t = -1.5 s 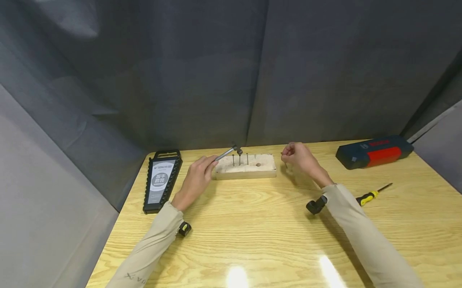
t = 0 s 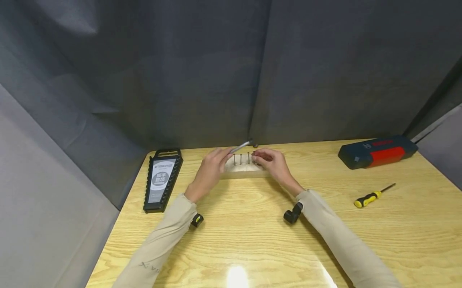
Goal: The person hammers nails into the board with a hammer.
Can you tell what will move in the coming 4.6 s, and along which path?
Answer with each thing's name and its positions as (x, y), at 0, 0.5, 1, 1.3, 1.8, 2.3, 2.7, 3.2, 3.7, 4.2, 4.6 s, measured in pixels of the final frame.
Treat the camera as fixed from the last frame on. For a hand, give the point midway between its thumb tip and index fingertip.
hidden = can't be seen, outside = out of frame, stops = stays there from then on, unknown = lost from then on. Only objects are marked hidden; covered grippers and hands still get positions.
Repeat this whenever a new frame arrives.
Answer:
small claw hammer: (239, 148) (238, 152) (237, 150) (235, 152) (235, 142) (237, 153) (232, 133) (235, 151) (230, 135) (234, 153) (235, 149)
left hand: (239, 153) (240, 155) (238, 152) (237, 156) (237, 149) (239, 157) (235, 141) (238, 156) (232, 142) (237, 157) (236, 153)

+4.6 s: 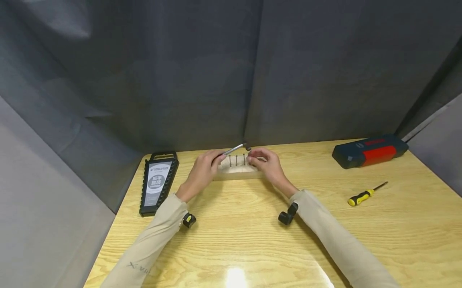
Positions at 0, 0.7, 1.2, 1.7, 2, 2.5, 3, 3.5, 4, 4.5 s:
small claw hammer: (231, 150) (232, 153) (233, 154) (232, 149) (232, 154) (232, 150) (233, 155) (232, 151) (220, 151) (207, 151)
left hand: (232, 155) (234, 157) (234, 158) (233, 152) (234, 158) (234, 153) (236, 159) (235, 158) (230, 156) (216, 155)

